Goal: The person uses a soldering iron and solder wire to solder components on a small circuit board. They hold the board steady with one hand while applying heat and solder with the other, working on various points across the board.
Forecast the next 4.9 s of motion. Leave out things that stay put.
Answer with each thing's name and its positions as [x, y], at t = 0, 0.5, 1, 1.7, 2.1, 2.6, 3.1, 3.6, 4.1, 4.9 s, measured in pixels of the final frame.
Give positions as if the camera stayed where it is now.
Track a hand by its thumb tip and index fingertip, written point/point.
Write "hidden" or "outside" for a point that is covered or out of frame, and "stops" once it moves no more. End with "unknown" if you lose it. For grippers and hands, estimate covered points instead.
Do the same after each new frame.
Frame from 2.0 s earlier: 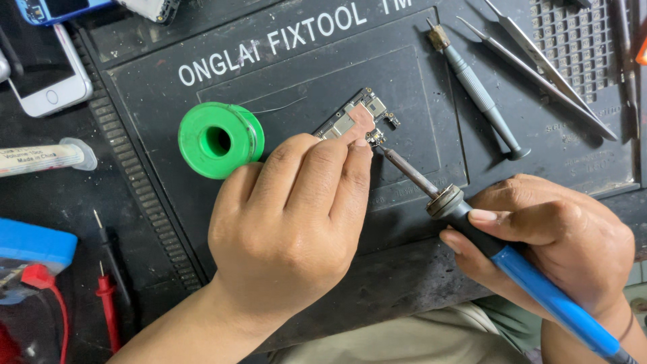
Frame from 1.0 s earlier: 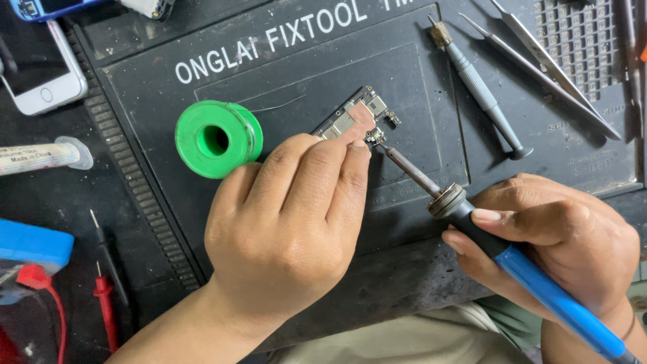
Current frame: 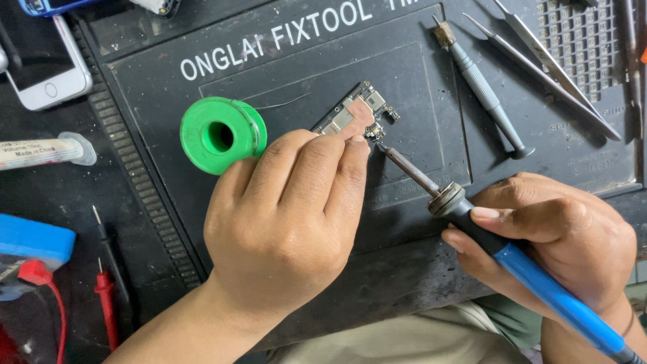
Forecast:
blue-handled soldering iron: [496, 246] [500, 246] [500, 245] [501, 243] [504, 243] [501, 240] [502, 239] [528, 239] [590, 173] [548, 189]
left hand: [353, 133]/[346, 166] [347, 131]/[345, 170] [349, 131]/[345, 168] [347, 131]/[345, 165] [348, 130]/[344, 166] [343, 126]/[341, 164] [345, 128]/[341, 164] [340, 128]/[343, 142] [344, 136]/[347, 150] [349, 125]/[348, 151]
right hand: [445, 233]/[489, 210] [450, 230]/[487, 208] [448, 228]/[483, 208] [454, 225]/[482, 207] [455, 222]/[473, 205] [453, 221]/[480, 208] [453, 219]/[480, 210] [480, 233]/[521, 196] [574, 150]/[590, 141] [506, 157]/[497, 208]

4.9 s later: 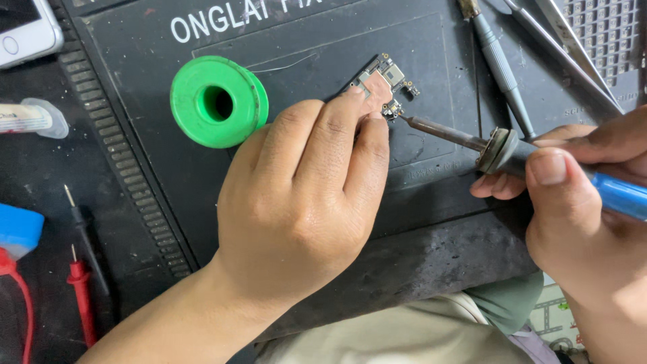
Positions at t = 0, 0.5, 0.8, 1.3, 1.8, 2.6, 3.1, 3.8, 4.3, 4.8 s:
blue-handled soldering iron: [566, 175] [565, 178] [561, 177] [560, 177] [558, 177] [558, 179] [577, 179] [626, 113] [630, 135] [630, 137]
left hand: [371, 98]/[367, 127] [379, 94]/[370, 125] [381, 91]/[371, 126] [379, 88]/[368, 128] [379, 90]/[371, 124] [375, 94]/[371, 127] [373, 88]/[370, 122] [371, 101]/[372, 125] [371, 98]/[372, 128] [367, 106]/[371, 132]
right hand: [527, 141]/[508, 195] [535, 148]/[529, 187] [530, 143]/[519, 185] [529, 146]/[518, 174] [527, 148]/[514, 183] [525, 152]/[521, 161] [552, 150]/[522, 196] outside/[638, 217] outside/[620, 207] [640, 204]/[623, 199]

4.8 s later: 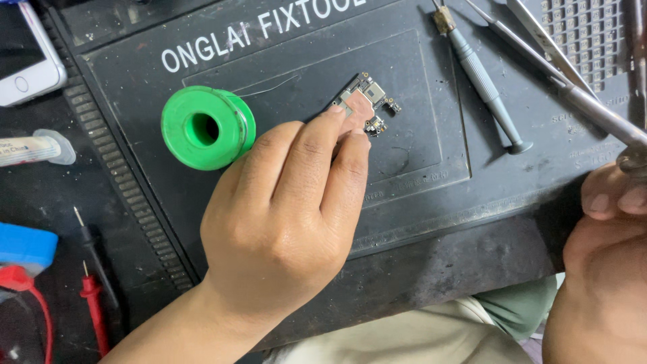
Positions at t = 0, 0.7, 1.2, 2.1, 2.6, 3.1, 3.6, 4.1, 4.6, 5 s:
blue-handled soldering iron: [632, 136] [543, 212] [539, 208] [539, 210] [548, 208] [545, 206] [539, 207] stops
left hand: [344, 125]/[351, 149] [353, 112]/[350, 138] [348, 117]/[350, 142] [343, 117]/[350, 142] [348, 109]/[347, 142] [343, 112]/[349, 147] [344, 118]/[350, 148] [342, 116]/[350, 148] [346, 112]/[352, 147] [341, 118]/[350, 151]
right hand: [644, 206]/[628, 200] [495, 197]/[536, 178] [485, 196]/[525, 172] [486, 192]/[513, 187] [497, 191]/[532, 179] [495, 188]/[531, 173] [491, 193]/[528, 179] [492, 194]/[523, 179] [488, 188]/[500, 197] [487, 193]/[517, 182]

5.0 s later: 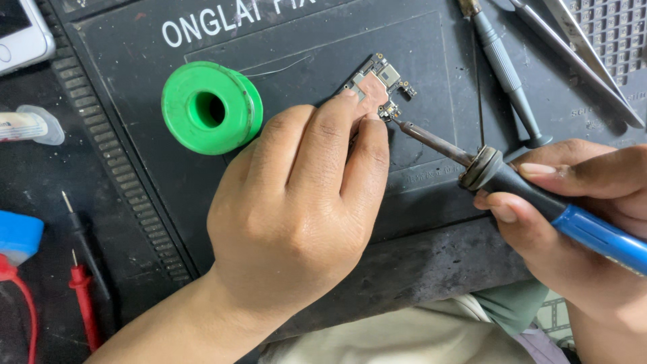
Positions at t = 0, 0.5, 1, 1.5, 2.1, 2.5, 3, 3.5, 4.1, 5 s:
blue-handled soldering iron: [550, 207] [551, 207] [579, 208] [626, 192] [621, 193] [618, 193] [548, 214] [540, 212] stops
left hand: [357, 103]/[363, 139] [356, 101]/[362, 138] [359, 99]/[363, 132] [356, 100]/[367, 128] [354, 107]/[367, 132] [354, 107]/[364, 134] [362, 95]/[365, 126] [353, 101]/[362, 135] stops
right hand: [498, 189]/[529, 178] [498, 193]/[537, 175] [526, 178]/[551, 190] [595, 184]/[615, 154] [586, 182]/[614, 153] [582, 180]/[609, 158] [497, 205]/[542, 176] [487, 204]/[537, 175] [487, 206]/[538, 177] [493, 203]/[537, 172]

